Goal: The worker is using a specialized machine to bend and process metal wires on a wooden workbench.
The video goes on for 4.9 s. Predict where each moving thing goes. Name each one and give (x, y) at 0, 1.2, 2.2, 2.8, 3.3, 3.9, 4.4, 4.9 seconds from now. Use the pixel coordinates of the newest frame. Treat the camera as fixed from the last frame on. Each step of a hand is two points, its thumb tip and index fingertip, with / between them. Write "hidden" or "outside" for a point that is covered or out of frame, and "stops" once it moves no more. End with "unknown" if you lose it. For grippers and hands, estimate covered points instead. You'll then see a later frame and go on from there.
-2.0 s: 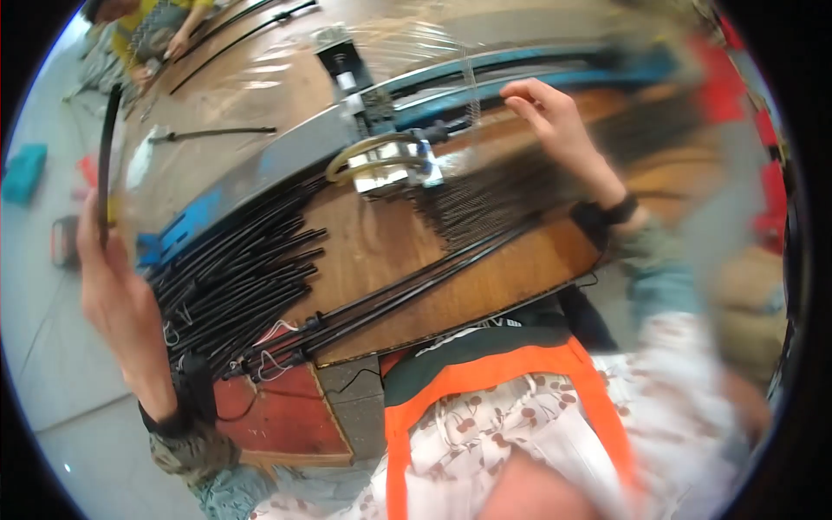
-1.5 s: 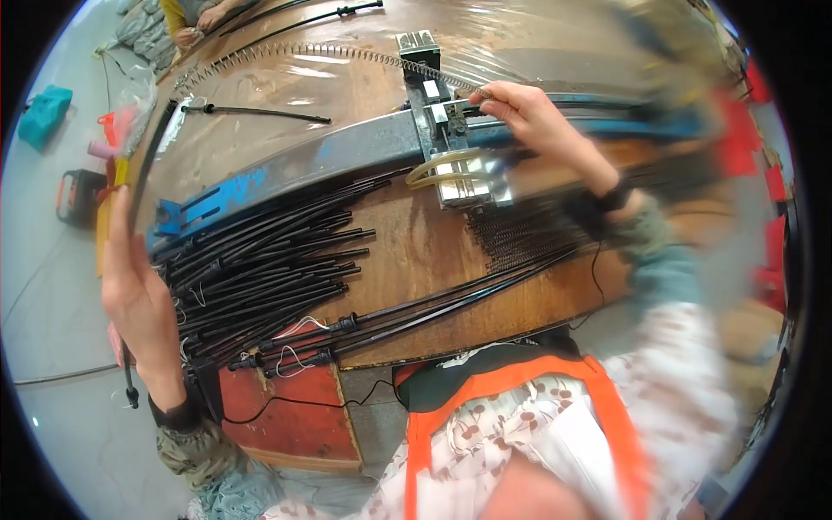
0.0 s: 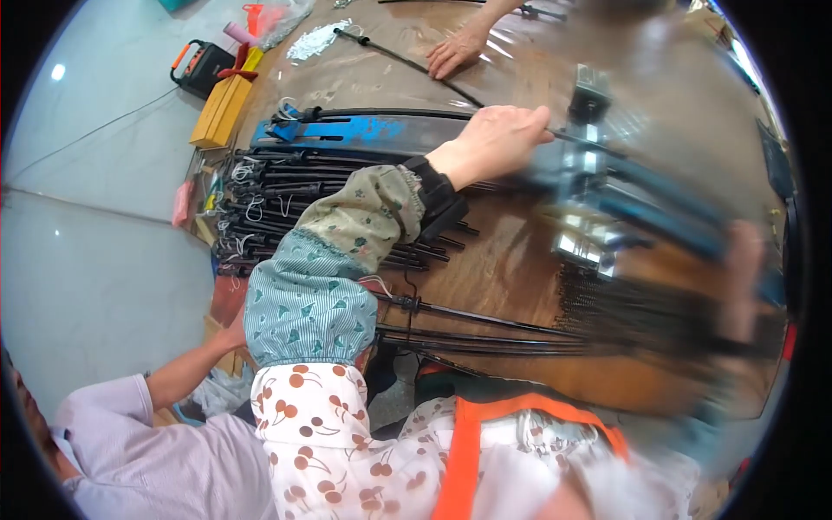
black tube with end fitting: (435, 114) (452, 128) hidden hidden hidden hidden hidden hidden
black tube with end fitting: (487, 320) (487, 320) (448, 310) (473, 135) (277, 118) (312, 124) (416, 117) (428, 119)
long coil spring: hidden hidden (661, 309) (662, 180) (631, 68) (569, 103) (642, 168) (648, 177)
left hand: (546, 136)/(531, 129) (538, 144)/(523, 143) (568, 330)/(583, 318) (600, 180)/(639, 167) (321, 90)/(325, 64) (349, 113)/(353, 93) (537, 137)/(525, 134) (551, 146)/(538, 144)
right hand: (736, 227)/(736, 223) (639, 264)/(640, 246) (673, 323)/(674, 309) (734, 306)/(738, 286) (578, 129)/(574, 124) (615, 145)/(614, 141) (735, 228)/(735, 226) (732, 236)/(732, 224)

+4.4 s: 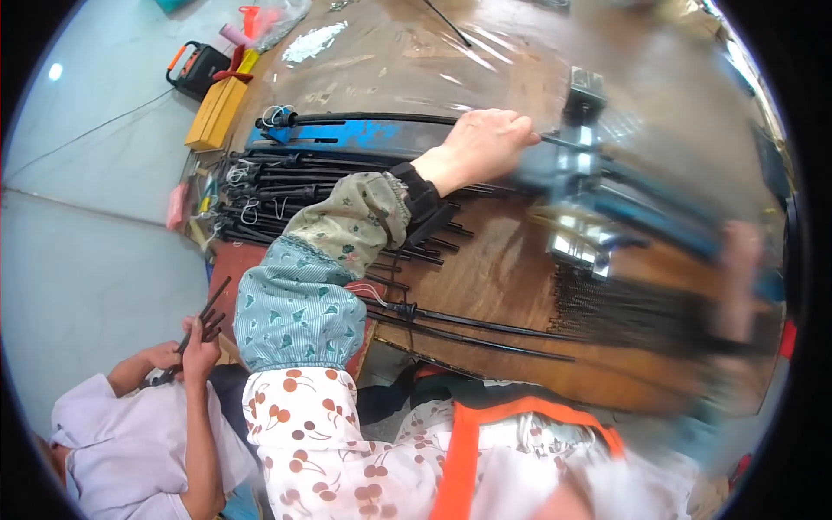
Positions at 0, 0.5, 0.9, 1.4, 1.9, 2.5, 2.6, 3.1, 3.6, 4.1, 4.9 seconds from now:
black tube with end fitting: (410, 118) (422, 120) (431, 121) (444, 112) (454, 100) (474, 75) (474, 75) (474, 75) hidden hidden hidden
black tube with end fitting: (455, 338) (455, 338) (455, 338) (455, 338) (448, 317) (396, 173) (327, 95) (270, 137) (302, 139) (417, 117) (431, 119)
long coil spring: hidden hidden hidden hidden hidden (658, 199) (679, 163) (613, 33) (619, 144) (642, 175) (640, 171)
left hand: (532, 138)/(519, 135) (546, 147)/(533, 145) (532, 140)/(519, 139) (538, 124)/(529, 123) (510, 339)/(529, 320) (468, 193)/(523, 167) (421, 98)/(455, 51) (303, 114)/(305, 90) (369, 119)/(376, 101) (549, 145)/(542, 140) (546, 140)/(533, 140)
right hand: (731, 229)/(731, 227) (728, 236)/(729, 225) (666, 256)/(674, 238) (640, 244)/(643, 231) (606, 352)/(605, 335) (690, 301)/(693, 285) (692, 270)/(693, 255) (572, 130)/(575, 124) (666, 170)/(664, 171) (737, 233)/(739, 232) (674, 256)/(681, 241)

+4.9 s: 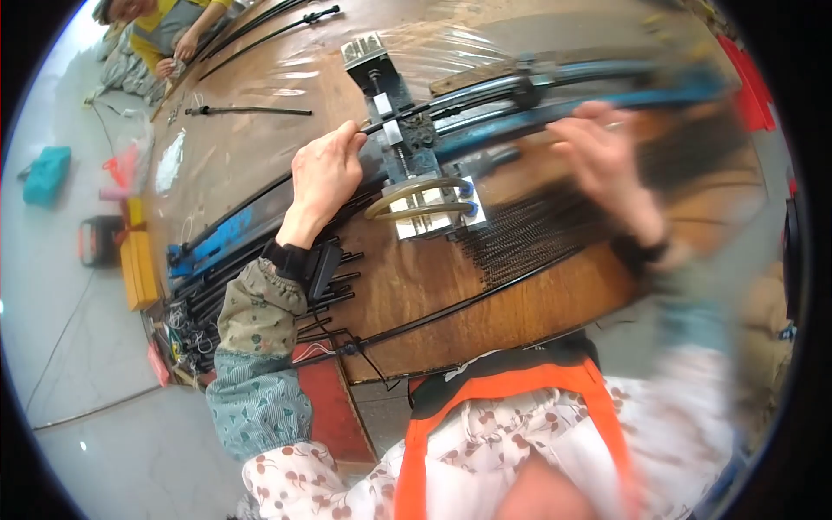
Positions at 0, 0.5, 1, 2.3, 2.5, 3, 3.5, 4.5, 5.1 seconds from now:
black tube with end fitting: (266, 190) (277, 177) hidden (204, 202) (204, 202) (204, 202) hidden hidden hidden
black tube with end fitting: (429, 318) (429, 318) (429, 318) (179, 293) (181, 285) (245, 198) (258, 195) (284, 179) (220, 165)
long coil spring: hidden hidden (649, 226) outside (186, 62) (528, 67) (482, 90) hidden hidden
black valve lever: (502, 157) (505, 147) (484, 156) hidden hidden hidden hidden (508, 150) (490, 117)
left hand: (363, 137)/(353, 144) (356, 134)/(355, 137) (249, 157)/(250, 137) (174, 266)/(163, 246) (179, 253)/(170, 234) (278, 183)/(285, 164) (370, 135)/(361, 141) (359, 135)/(351, 141) (267, 137)/(269, 120)
right hand: (561, 145)/(557, 127) (517, 163)/(513, 148) (574, 257)/(571, 247) (347, 99)/(353, 96) (346, 136)/(348, 128) (609, 60)/(607, 59) (576, 174)/(550, 155) (517, 159)/(509, 149) (598, 168)/(589, 155)

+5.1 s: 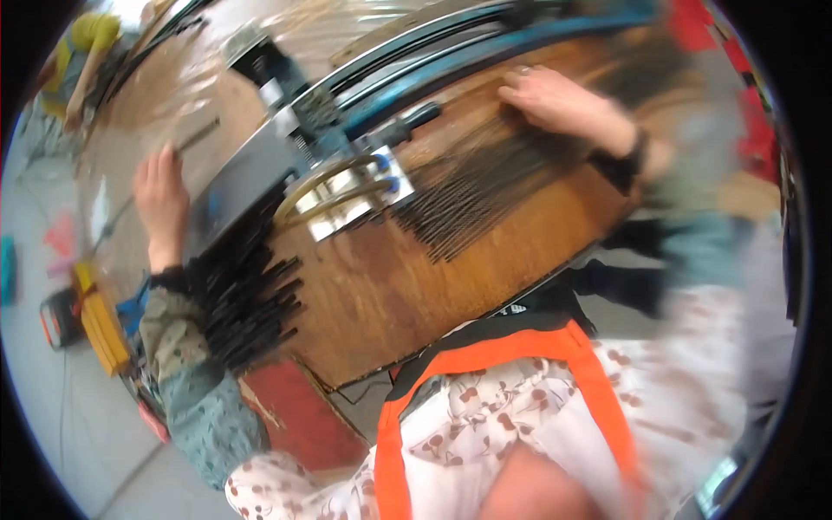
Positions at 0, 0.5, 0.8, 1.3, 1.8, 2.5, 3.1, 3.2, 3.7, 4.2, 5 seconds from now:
black tube with end fitting: hidden (239, 359) (243, 349) (237, 354) (282, 322) (318, 347) (340, 324) (340, 322) (351, 336) (345, 326) (345, 326)
black tube with end fitting: hidden hidden hidden hidden hidden (315, 310) (315, 310) (315, 310) (315, 310) (303, 313) (279, 354)
long coil spring: hidden hidden hidden hidden hidden hidden (530, 134) (536, 136) (539, 181) (528, 153) (525, 143)
left hand: (179, 153)/(178, 134) (257, 345)/(247, 344) (261, 344)/(258, 339) (256, 349)/(256, 341) (333, 316)/(333, 305) (369, 297)/(369, 267) (379, 287)/(376, 257) (381, 285)/(379, 256) (398, 284)/(386, 264) (358, 302)/(358, 284) (370, 280)/(361, 257)
right hand: (534, 108)/(522, 96) (497, 166)/(476, 157) (485, 214)/(473, 207) (458, 241)/(460, 228) (452, 240)/(455, 230) (460, 196)/(466, 190) (437, 210)/(446, 207) (443, 213)/(448, 209) (460, 228)/(458, 225) (460, 212)/(459, 211) (461, 210)/(459, 208)

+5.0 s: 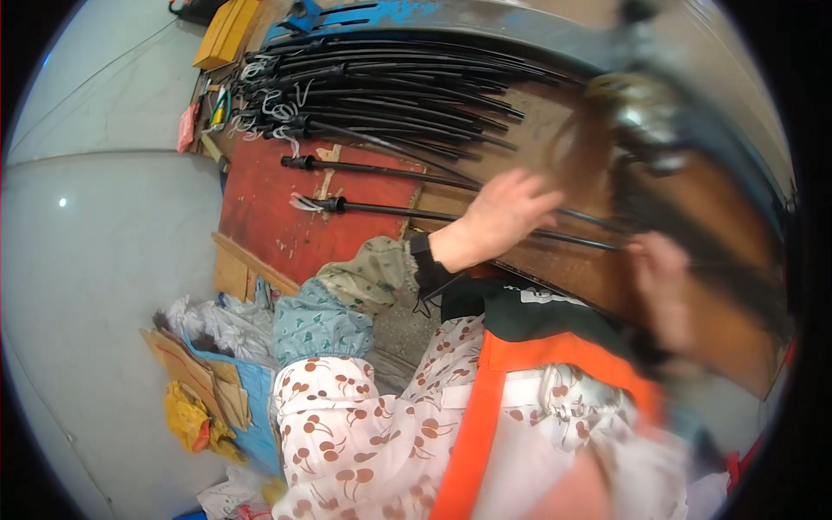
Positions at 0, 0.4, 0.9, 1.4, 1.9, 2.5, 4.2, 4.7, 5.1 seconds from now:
black tube with end fitting: (455, 218) (455, 218) (455, 218) (455, 218) (455, 218) (455, 218) (455, 218) (470, 212) (475, 225)
black tube with end fitting: (442, 181) (442, 181) (479, 196) (516, 213) (503, 212) (445, 199) hidden (504, 204) (504, 220)
black tube with end fitting: (410, 153) (394, 154) (469, 198) (496, 226) (484, 233) (467, 235) (467, 235) (478, 224) (481, 234)
black tube with end fitting: hidden hidden hidden hidden hidden (396, 140) (500, 184) (489, 197) (488, 195)
long coil spring: (715, 264) (715, 264) (715, 264) (715, 264) (715, 264) hidden hidden hidden (695, 260)
left hand: (543, 218)/(558, 198) (448, 184)/(459, 177) (535, 213)/(563, 202) (568, 241)/(592, 223) (567, 248)/(589, 228) (560, 242)/(576, 226) (576, 217)/(568, 214) (595, 249)/(596, 235) (574, 254)/(576, 243)
right hand: (636, 249)/(637, 246) (630, 244)/(633, 245) (625, 244)/(628, 242) (623, 254)/(631, 249) (622, 257)/(630, 250) (623, 256)/(626, 244) (620, 235)/(623, 228) (613, 263)/(622, 232) (610, 256)/(616, 247)

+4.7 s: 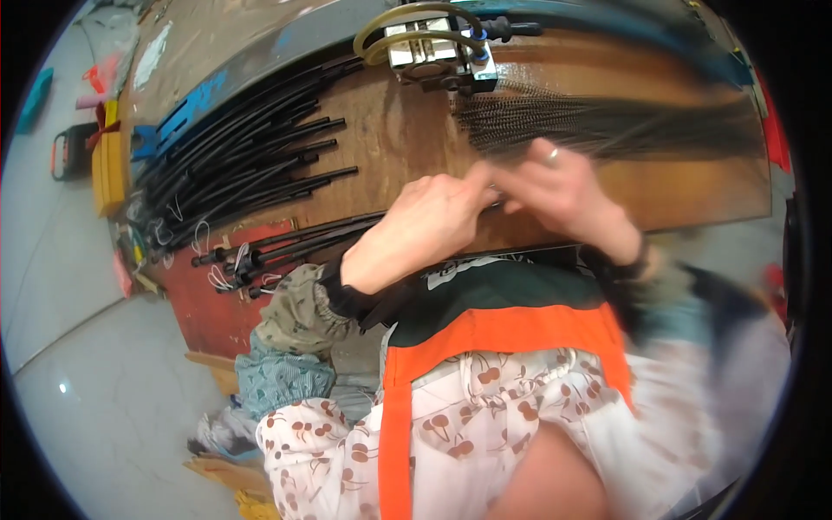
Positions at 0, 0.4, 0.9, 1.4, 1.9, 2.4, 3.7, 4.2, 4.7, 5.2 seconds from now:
black tube with end fitting: (364, 227) (378, 235) (376, 235) (388, 233) (363, 147) (389, 111) (344, 259) (335, 247) stops
black tube with end fitting: (358, 221) (375, 229) (372, 230) (388, 226) (397, 136) (419, 97) (340, 250) (331, 237) stops
black tube with end fitting: (370, 238) (382, 243) (380, 243) (391, 241) (373, 153) (400, 117) (347, 266) stops
black tube with end fitting: (341, 224) (351, 215) (351, 215) (351, 215) (351, 215) (351, 215) (351, 215) (334, 213) (421, 25) outside
long coil spring: hidden (604, 141) (597, 141) (619, 144) (617, 112) (635, 92) (597, 195) (601, 196) stops
long coil spring: (618, 140) (606, 144) (599, 145) (621, 148) (626, 120) (643, 99) (599, 201) (603, 202) stops
long coil spring: hidden hidden hidden hidden hidden hidden (576, 164) (605, 140) (629, 82) (668, 73)
left hand: (483, 200)/(476, 186) (471, 213)/(465, 204) (446, 210)/(446, 204) (460, 210)/(464, 206) (500, 123)/(497, 120) (525, 95)/(517, 92) (429, 238)/(426, 214) (429, 185)/(424, 181) (447, 29)/(525, 8) (510, 1)/outside
right hand: (512, 200)/(498, 168) (513, 191)/(512, 180) (518, 195)/(511, 183) (536, 188)/(538, 179) (603, 95)/(609, 87) (616, 73)/(621, 68) (561, 178)/(566, 173) (551, 155)/(544, 149) (614, 75)/(619, 42) (637, 49)/(652, 23)

